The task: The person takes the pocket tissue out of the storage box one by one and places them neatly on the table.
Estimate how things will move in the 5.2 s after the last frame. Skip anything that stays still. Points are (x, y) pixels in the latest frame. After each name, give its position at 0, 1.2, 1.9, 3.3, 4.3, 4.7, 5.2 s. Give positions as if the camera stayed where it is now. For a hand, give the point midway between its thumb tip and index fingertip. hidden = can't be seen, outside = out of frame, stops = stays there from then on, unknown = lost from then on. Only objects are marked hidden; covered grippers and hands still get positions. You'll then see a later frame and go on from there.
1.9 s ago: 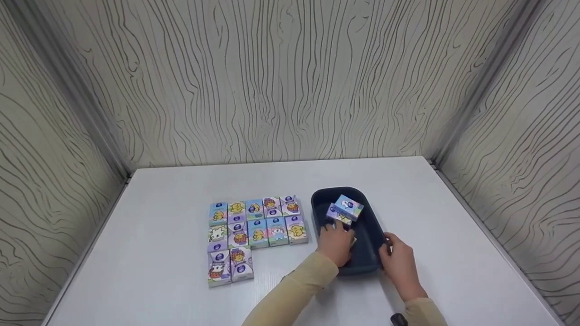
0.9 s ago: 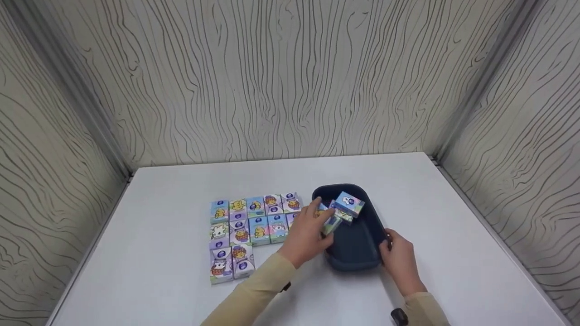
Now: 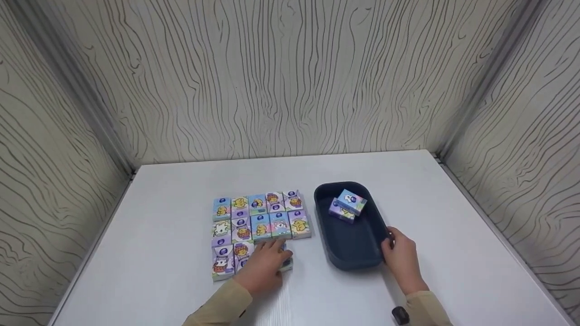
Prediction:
blue tissue pack with yellow cartoon: (283, 259) hidden (265, 251) stops
blue tissue pack with white cartoon: (353, 200) (353, 200) (353, 200) (346, 201) (342, 200) (339, 201) (316, 213)
left hand: (294, 271) (298, 262) (360, 225) (360, 220) (356, 217) (351, 214) (329, 225)

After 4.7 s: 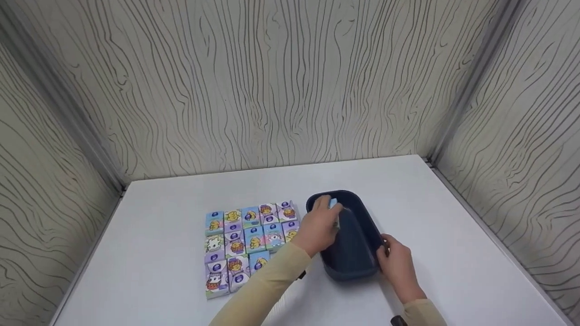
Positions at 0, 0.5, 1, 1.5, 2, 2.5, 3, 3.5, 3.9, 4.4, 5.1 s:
blue tissue pack with white cartoon: (333, 210) (309, 223) (304, 262) (284, 256) (280, 256) stops
purple tissue pack with yellow cartoon: (323, 219) (323, 219) (323, 219) (323, 219) (323, 219) (323, 219) (323, 219) (328, 214) (327, 214) (330, 217) (338, 228)
left hand: (345, 223) (323, 235) (318, 277) (305, 276) (299, 277) (299, 276) (324, 249) (345, 232) stops

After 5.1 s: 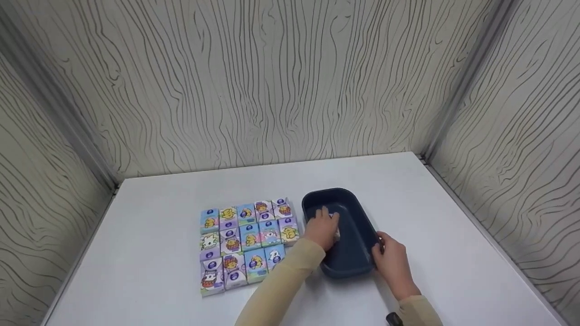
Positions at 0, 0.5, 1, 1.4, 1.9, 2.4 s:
purple tissue pack with yellow cartoon: (333, 225) (337, 225) (307, 235) (302, 259) stops
left hand: (341, 231) (349, 230) (319, 238) (316, 264) stops

